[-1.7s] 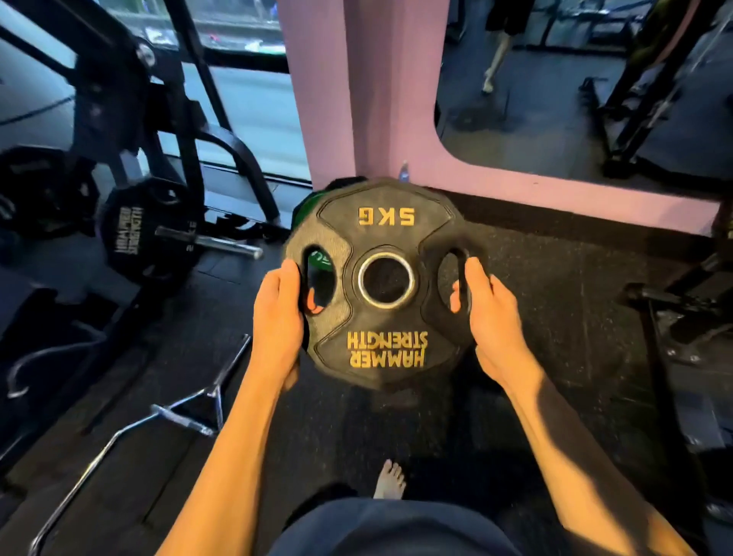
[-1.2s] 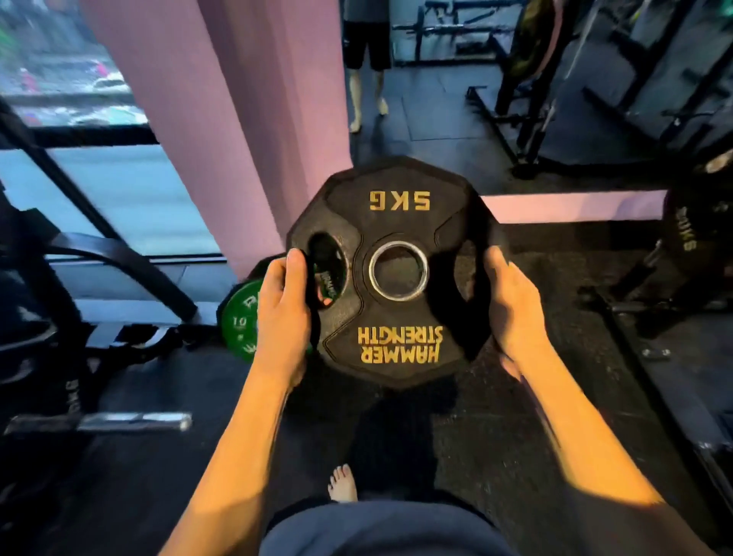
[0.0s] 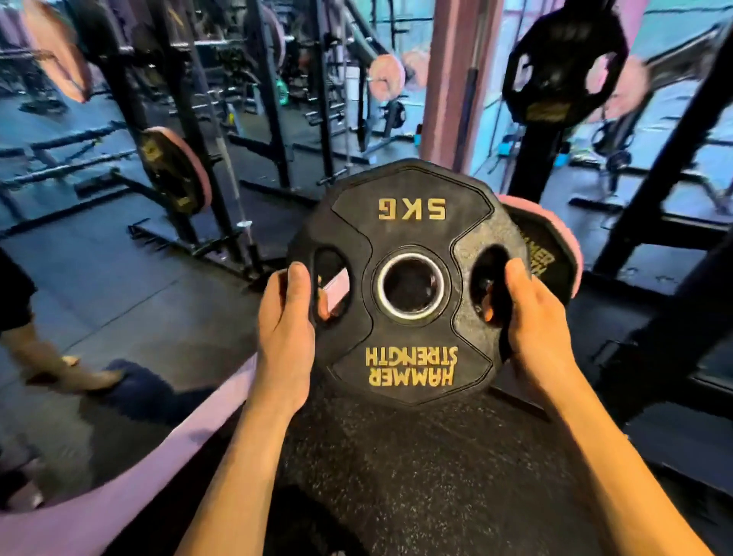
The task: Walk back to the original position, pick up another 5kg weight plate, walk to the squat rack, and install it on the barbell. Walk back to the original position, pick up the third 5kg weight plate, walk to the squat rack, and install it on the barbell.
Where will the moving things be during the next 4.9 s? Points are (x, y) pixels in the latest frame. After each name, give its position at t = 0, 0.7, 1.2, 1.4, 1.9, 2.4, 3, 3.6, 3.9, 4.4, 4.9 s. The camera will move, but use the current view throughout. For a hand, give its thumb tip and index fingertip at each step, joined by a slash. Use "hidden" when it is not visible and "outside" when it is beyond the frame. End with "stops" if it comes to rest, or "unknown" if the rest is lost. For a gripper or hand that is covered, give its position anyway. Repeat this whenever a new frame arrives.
black 5kg Hammer Strength weight plate: (410, 284) (537, 100) (561, 71) (560, 79) (568, 70) (572, 69) (572, 59) (572, 59) hidden hidden hidden
left hand: (308, 256)/(325, 269) (464, 62)/(473, 85) (505, 42)/(509, 62) (513, 49)/(516, 69) (530, 40)/(532, 47) (537, 41)/(536, 47) (486, 174)/(486, 178) (426, 357)/(415, 358) (424, 417)/(415, 410) outside outside
right hand: (513, 257)/(484, 283) (627, 94)/(596, 116) (633, 46)/(611, 68) (628, 49)/(611, 88) (627, 40)/(616, 54) (629, 45)/(616, 58) (581, 176)/(579, 192) (517, 417)/(510, 429) outside outside outside

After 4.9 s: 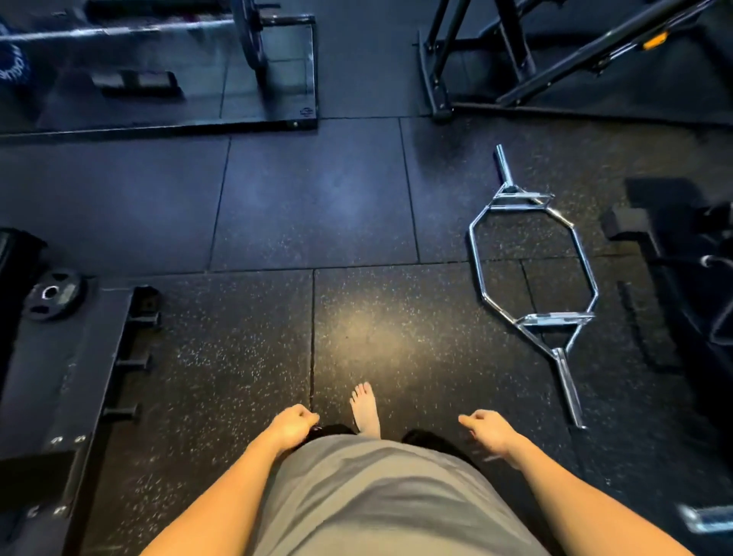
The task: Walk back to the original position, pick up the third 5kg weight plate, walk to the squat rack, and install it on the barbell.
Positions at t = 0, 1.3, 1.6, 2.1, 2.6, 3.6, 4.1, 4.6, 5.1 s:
black 5kg Hammer Strength weight plate: (52, 293) (52, 293) (52, 293) (52, 293) (52, 293) (64, 285) (39, 270) outside outside
left hand: (317, 414)/(313, 425) (159, 149)/(168, 158) (117, 146)/(126, 155) (6, 154)/(18, 159) outside (46, 303)/(41, 309) (28, 286)/(33, 290) outside outside
right hand: (460, 415)/(468, 431) (229, 86)/(234, 86) (153, 81)/(154, 74) (12, 93)/(17, 88) outside (72, 267)/(78, 260) (31, 253)/(51, 252) outside outside

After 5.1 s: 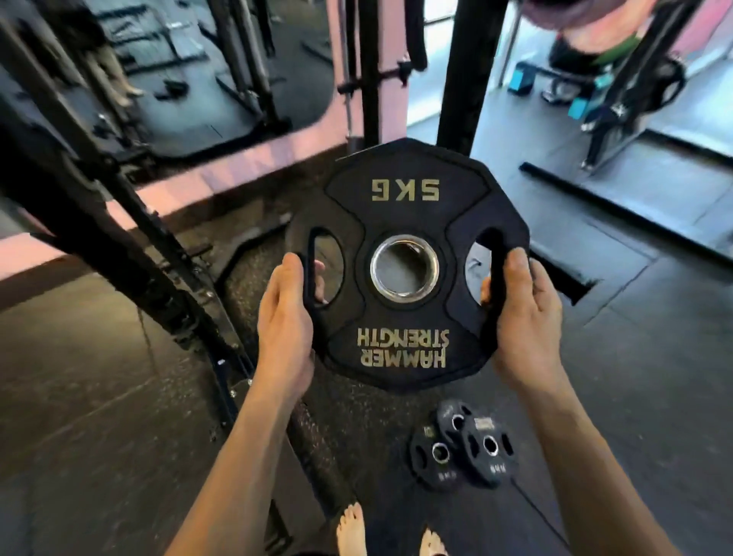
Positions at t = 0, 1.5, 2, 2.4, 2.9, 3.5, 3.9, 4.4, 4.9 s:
black 5kg Hammer Strength weight plate: (404, 268) hidden hidden hidden hidden outside outside outside outside

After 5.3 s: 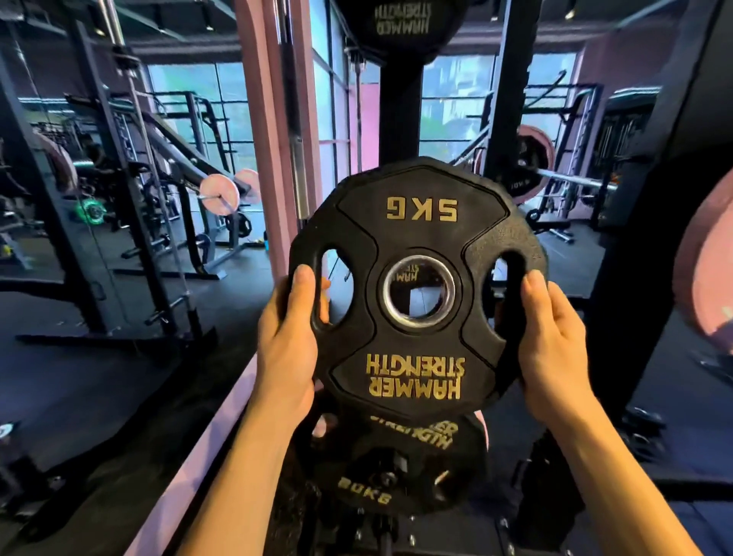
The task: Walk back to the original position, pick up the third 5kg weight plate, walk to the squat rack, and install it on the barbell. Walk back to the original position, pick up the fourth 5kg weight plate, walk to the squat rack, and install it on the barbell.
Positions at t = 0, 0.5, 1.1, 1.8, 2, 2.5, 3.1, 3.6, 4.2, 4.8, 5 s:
black 5kg Hammer Strength weight plate: (417, 291) (401, 250) (398, 244) (398, 229) (398, 229) (395, 222) (395, 222) hidden hidden hidden hidden
left hand: (312, 270)/(335, 277) (328, 223)/(339, 232) (347, 214)/(343, 212) (355, 207)/(349, 209) (355, 210)/(349, 214) (338, 352)/(340, 354) outside outside outside outside outside
right hand: (531, 274)/(509, 300) (471, 226)/(457, 243) (449, 214)/(444, 222) (442, 205)/(432, 215) (444, 208)/(434, 224) (438, 355)/(439, 369) outside outside unknown

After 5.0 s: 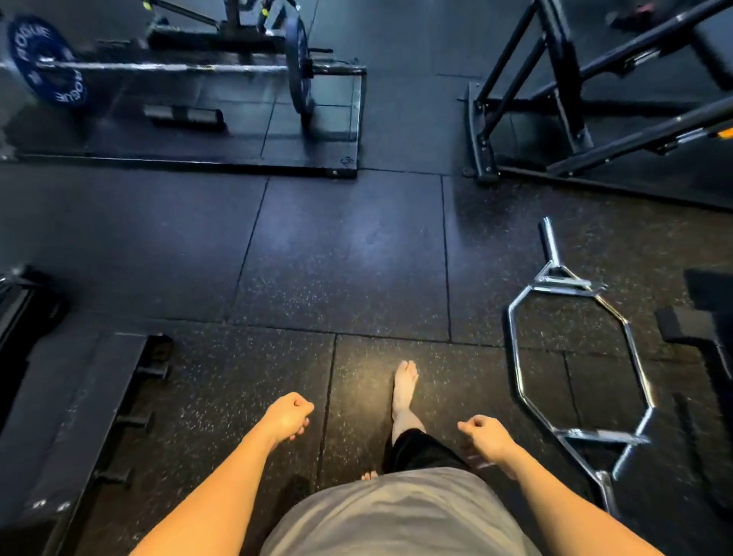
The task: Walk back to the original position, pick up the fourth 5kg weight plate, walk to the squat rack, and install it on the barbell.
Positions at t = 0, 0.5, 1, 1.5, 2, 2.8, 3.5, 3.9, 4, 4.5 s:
black 5kg Hammer Strength weight plate: outside outside outside outside outside outside (6, 289) outside outside outside
left hand: (308, 410)/(307, 416) (259, 320)/(265, 324) (137, 243)/(145, 249) (39, 231)/(46, 234) outside outside outside outside outside outside
right hand: (460, 431)/(469, 442) (372, 242)/(376, 241) (212, 165)/(218, 164) (96, 149)/(99, 147) outside outside outside/(1, 275) outside outside outside

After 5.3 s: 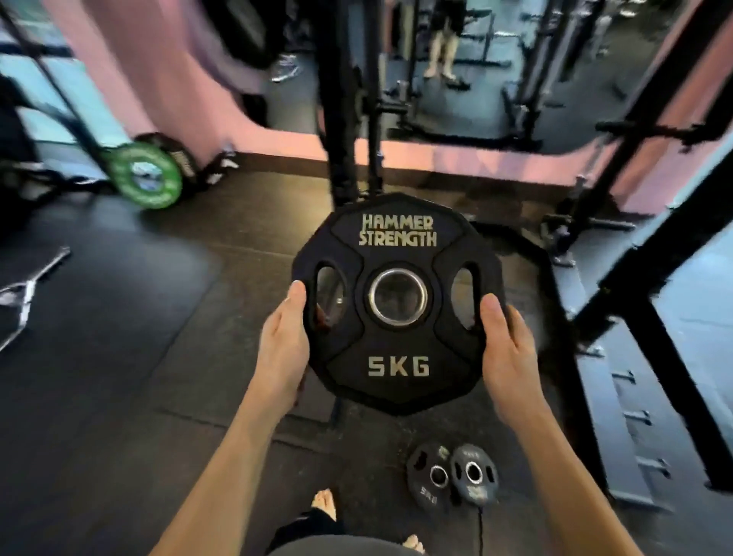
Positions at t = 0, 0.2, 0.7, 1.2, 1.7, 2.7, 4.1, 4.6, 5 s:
black 5kg Hammer Strength weight plate: (397, 299) (255, 320) outside outside outside outside outside outside outside
left hand: (289, 284)/(321, 299) (94, 345)/(157, 340) outside outside outside outside outside outside outside
right hand: (475, 296)/(454, 300) (343, 290)/(327, 296) outside outside outside outside outside/(104, 2) outside outside

